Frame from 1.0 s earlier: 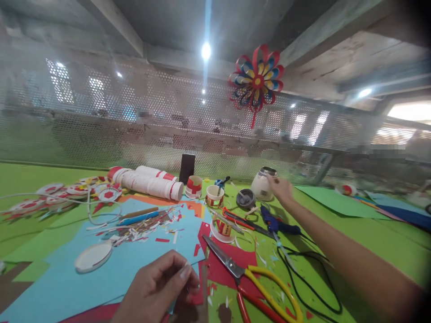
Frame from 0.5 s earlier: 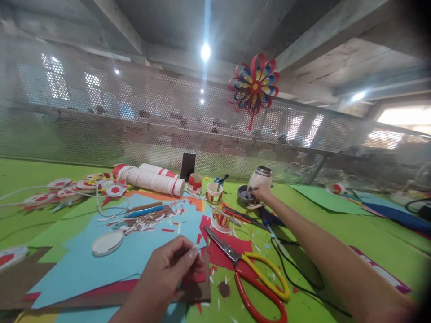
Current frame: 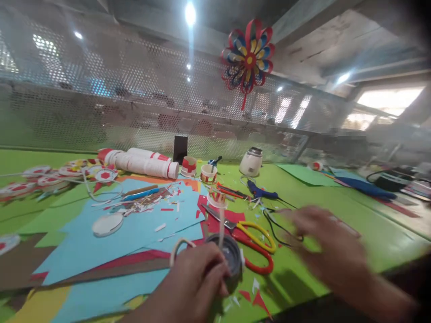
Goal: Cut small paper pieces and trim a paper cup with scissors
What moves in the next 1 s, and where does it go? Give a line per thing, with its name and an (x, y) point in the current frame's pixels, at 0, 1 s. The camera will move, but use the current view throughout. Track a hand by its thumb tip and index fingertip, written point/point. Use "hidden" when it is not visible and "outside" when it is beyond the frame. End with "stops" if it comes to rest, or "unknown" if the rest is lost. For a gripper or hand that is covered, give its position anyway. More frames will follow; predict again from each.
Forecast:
grey bottle lid with strap: (226, 256) (219, 233)
left hand: (229, 268)/(232, 285) (204, 226)/(203, 234)
right hand: (277, 236)/(270, 217) (248, 246)/(238, 235)

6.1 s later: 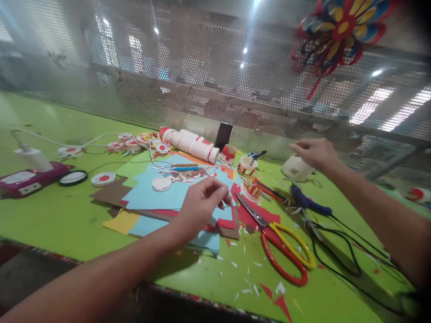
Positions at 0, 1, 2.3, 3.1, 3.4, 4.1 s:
large scissors with red and yellow handles: (265, 225) (263, 224) hidden (275, 215) (286, 212) (280, 213)
small white paper piece: hidden hidden hidden (254, 227) (254, 213) (252, 215)
left hand: (228, 189)/(228, 197) (203, 163)/(203, 160) (235, 185)/(231, 189) (258, 224)/(253, 227) (259, 215)/(254, 220) (258, 212)/(252, 221)

